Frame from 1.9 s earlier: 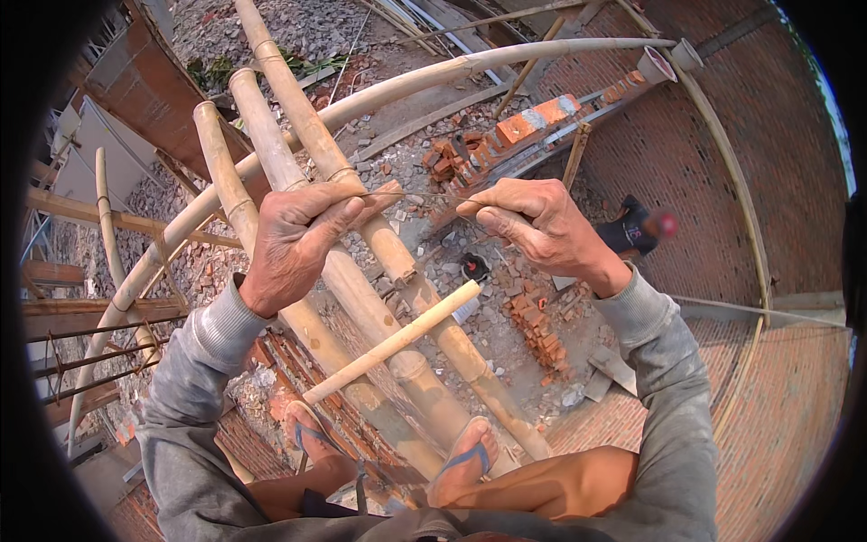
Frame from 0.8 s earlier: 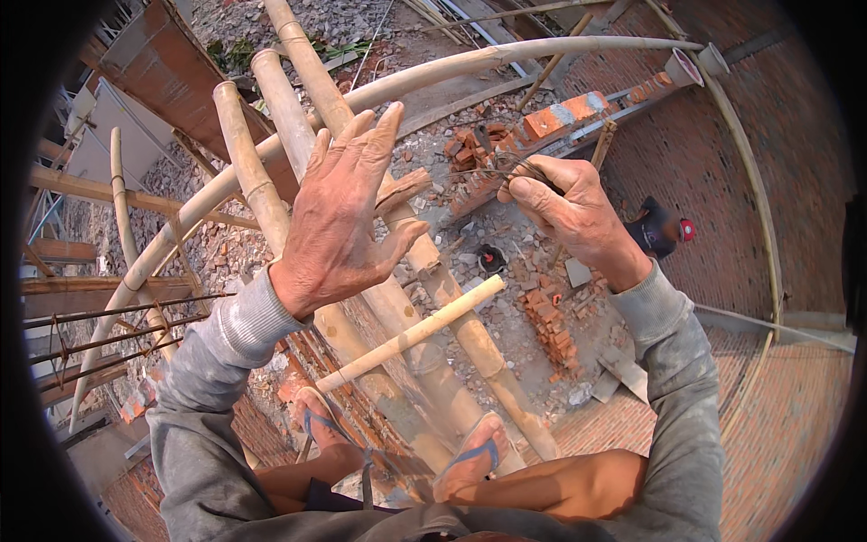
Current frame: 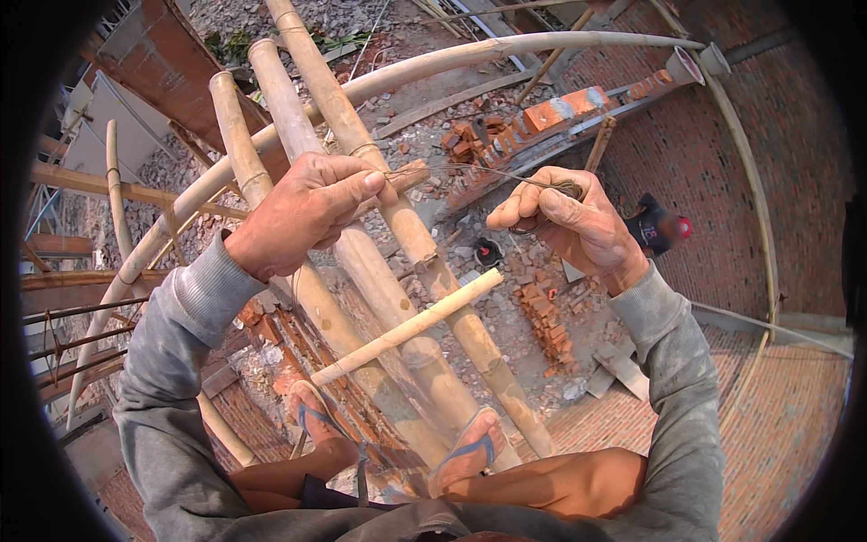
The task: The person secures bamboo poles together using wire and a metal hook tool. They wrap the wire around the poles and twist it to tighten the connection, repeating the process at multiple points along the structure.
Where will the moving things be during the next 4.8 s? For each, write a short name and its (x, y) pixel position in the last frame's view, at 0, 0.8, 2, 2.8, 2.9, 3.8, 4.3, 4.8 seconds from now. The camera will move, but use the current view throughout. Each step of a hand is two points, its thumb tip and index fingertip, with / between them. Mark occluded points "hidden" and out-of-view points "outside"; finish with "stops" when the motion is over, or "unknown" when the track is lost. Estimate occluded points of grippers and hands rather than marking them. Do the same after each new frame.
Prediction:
thin metal tie wire: (499, 172) (478, 223) (572, 147) (534, 205) (544, 205) (476, 348) (448, 340) (448, 341)
flat split bamboo slat: hidden hidden (251, 346) (429, 301) (430, 300) hidden hidden hidden
left hand: (380, 173)/(388, 210) (456, 234)/(455, 224) (256, 358)/(259, 353) (377, 337)/(387, 333) (377, 336)/(390, 341) unknown
right hand: (544, 189)/(529, 209) (489, 258)/(477, 209) (589, 168)/(578, 165) (586, 239)/(572, 235) (598, 244)/(585, 240) (518, 371)/(513, 363) (453, 349)/(448, 348) (457, 350)/(455, 351)

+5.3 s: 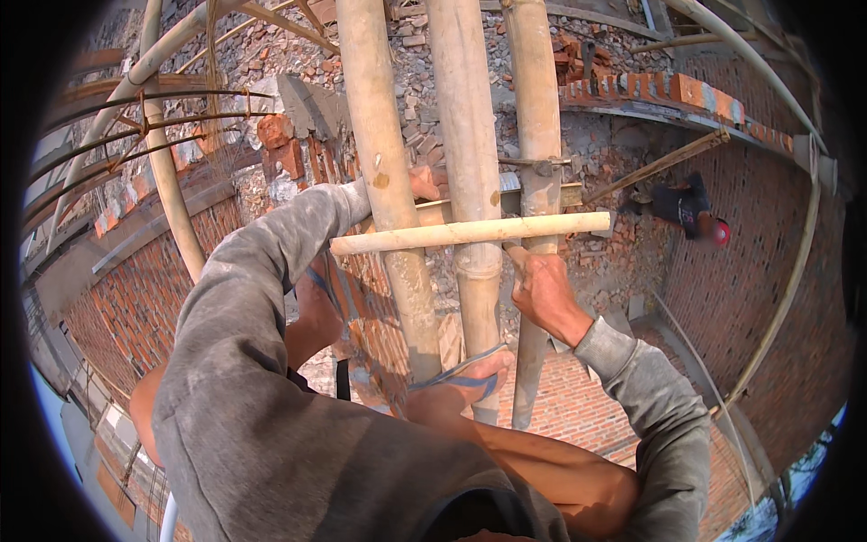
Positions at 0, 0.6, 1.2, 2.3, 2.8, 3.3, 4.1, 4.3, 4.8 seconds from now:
thin metal tie wire: (503, 249) (500, 253) (483, 238) (460, 196) (448, 196) (450, 182) (481, 237) (488, 241) (477, 238)
right hand: (521, 281)/(514, 262) (507, 252)/(514, 253) (483, 239)/(510, 213) (459, 211)/(470, 203) (454, 206)/(468, 203) (455, 191)/(465, 191) (520, 268)/(530, 261) (522, 266)/(526, 263) (518, 275)/(517, 265)

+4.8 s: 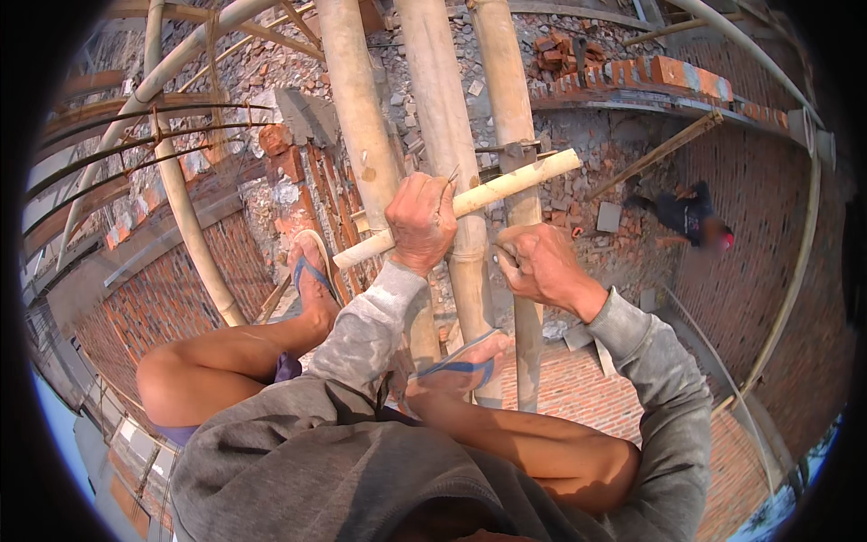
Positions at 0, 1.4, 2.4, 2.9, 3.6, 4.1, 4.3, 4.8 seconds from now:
thin metal tie wire: (467, 228) (473, 198) (469, 212) stops
short pale bamboo stick: (459, 206) (456, 208) (462, 206) (463, 207) (442, 208) (450, 204) stops
flat split bamboo slat: (444, 192) (444, 192) (444, 192) (440, 197) (435, 195) (462, 196) stops
left hand: (448, 183)/(445, 185) (468, 209)/(459, 206) (327, 165)/(323, 181) (367, 215)/(374, 214) (362, 214)/(377, 202) (326, 225)/(377, 201) (339, 254)/(377, 199) (338, 249)/(372, 213)
right hand: (503, 256)/(502, 247) (516, 211)/(518, 202) (556, 147)/(552, 142) (560, 178)/(553, 176) (559, 190)/(578, 179) (558, 200)/(575, 194) (560, 191)/(574, 190) (563, 145)/(551, 114)

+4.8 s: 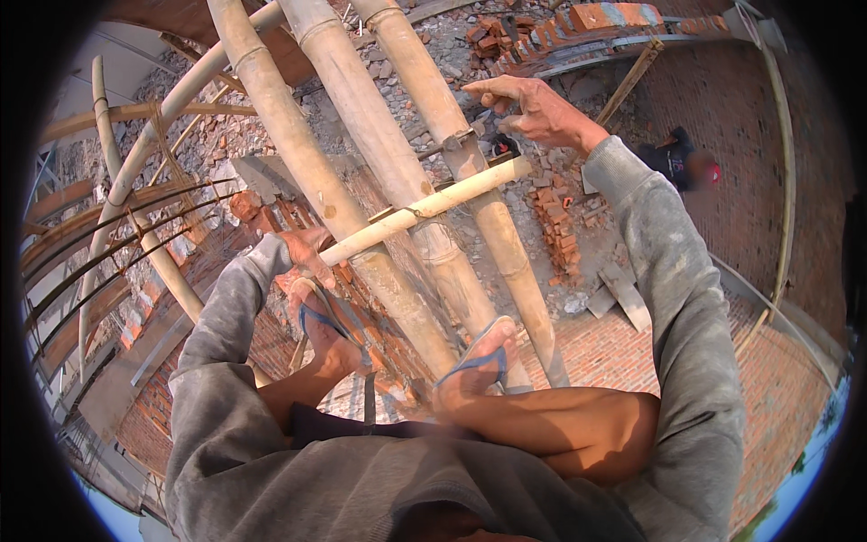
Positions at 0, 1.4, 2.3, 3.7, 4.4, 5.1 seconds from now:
short pale bamboo stick: (420, 210) (407, 207) (394, 204) (431, 184) (433, 192) (429, 197)
flat split bamboo slat: (420, 198) (396, 216) hidden hidden hidden hidden
long-handled metal pincers: (454, 141) (479, 128) (456, 124) (633, 236) (505, 186) (459, 200)
left hand: (328, 287)/(351, 246) (351, 269)/(353, 226) (332, 276)/(330, 233) (355, 259)/(355, 228) (362, 265)/(359, 234) (364, 262)/(355, 236)
right hand: (500, 124)/(478, 99) (469, 151)/(476, 120) (452, 155)/(463, 135) (629, 237)/(631, 236) (550, 193)/(502, 153) (504, 179)/(484, 165)

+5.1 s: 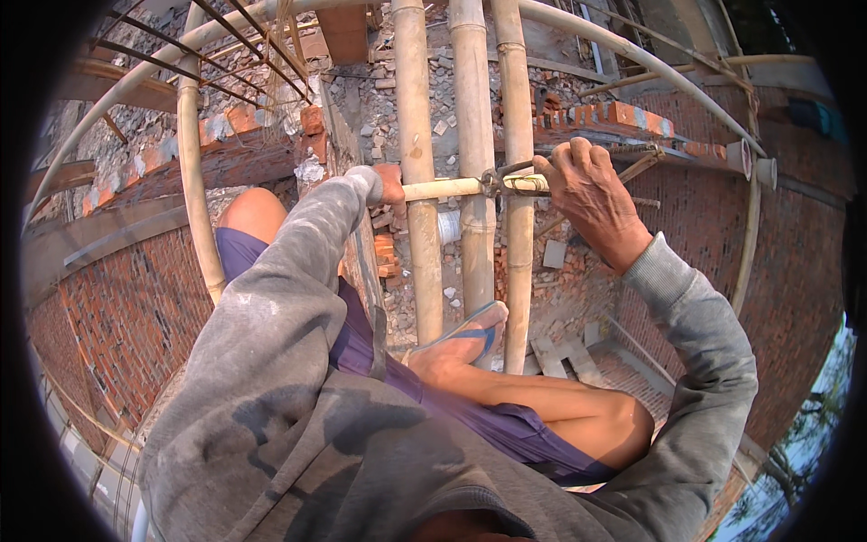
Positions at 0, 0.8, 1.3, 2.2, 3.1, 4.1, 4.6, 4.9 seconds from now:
long-handled metal pincers: (542, 178) (554, 182) (547, 191) (540, 122) (449, 163) (567, 149) stops
left hand: (400, 216)/(394, 195) (412, 199)/(399, 187) (357, 163)/(386, 178) (380, 158)/(396, 173) (380, 169)/(386, 173) (374, 165)/(385, 176) (379, 164)/(386, 178) (371, 161)/(385, 175)
right hand: (571, 177)/(565, 164) (584, 184)/(588, 183) (584, 199)/(579, 195) (577, 163)/(590, 160) (478, 181)/(478, 170) (558, 193)/(574, 191) stops

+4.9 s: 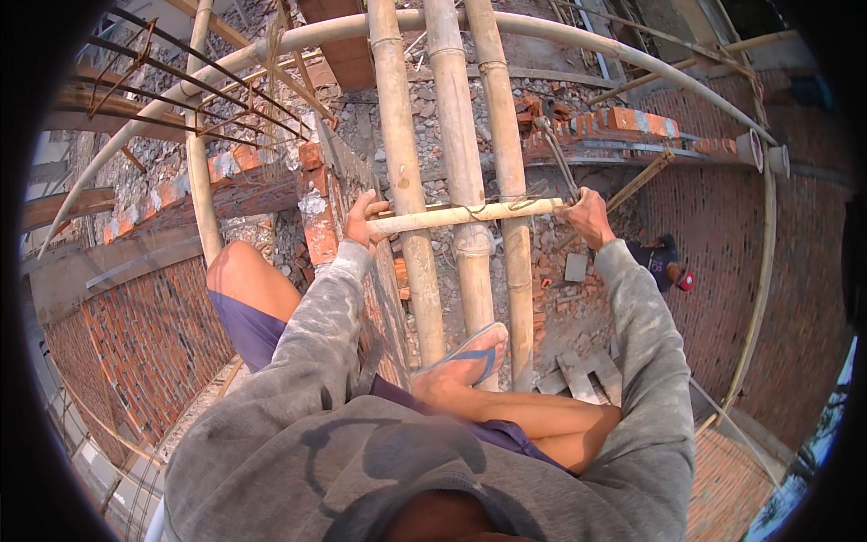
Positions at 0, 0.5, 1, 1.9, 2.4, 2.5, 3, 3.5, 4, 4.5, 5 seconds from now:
thin metal tie wire: (482, 211) (482, 211) (482, 211) (496, 213) (494, 216) (489, 215) (502, 208) (488, 215) (484, 215) (489, 218) (485, 207)
long-handled metal pincers: (561, 163) (597, 144) (532, 191) (540, 229) (548, 241) (539, 223) (553, 216) (544, 223) (532, 253) (544, 225) (547, 219)
left hand: (368, 191)/(385, 203) (406, 219)/(391, 206) (405, 234)/(394, 229) stops
right hand: (559, 207)/(576, 205) (598, 185)/(601, 182) (571, 189)/(528, 162) (567, 268)/(576, 238) (581, 272)/(586, 256) (580, 238)/(597, 221) (611, 229)/(609, 215) (590, 254)/(611, 239) (581, 317)/(590, 299) (618, 235)/(606, 200) (612, 222)/(620, 210)

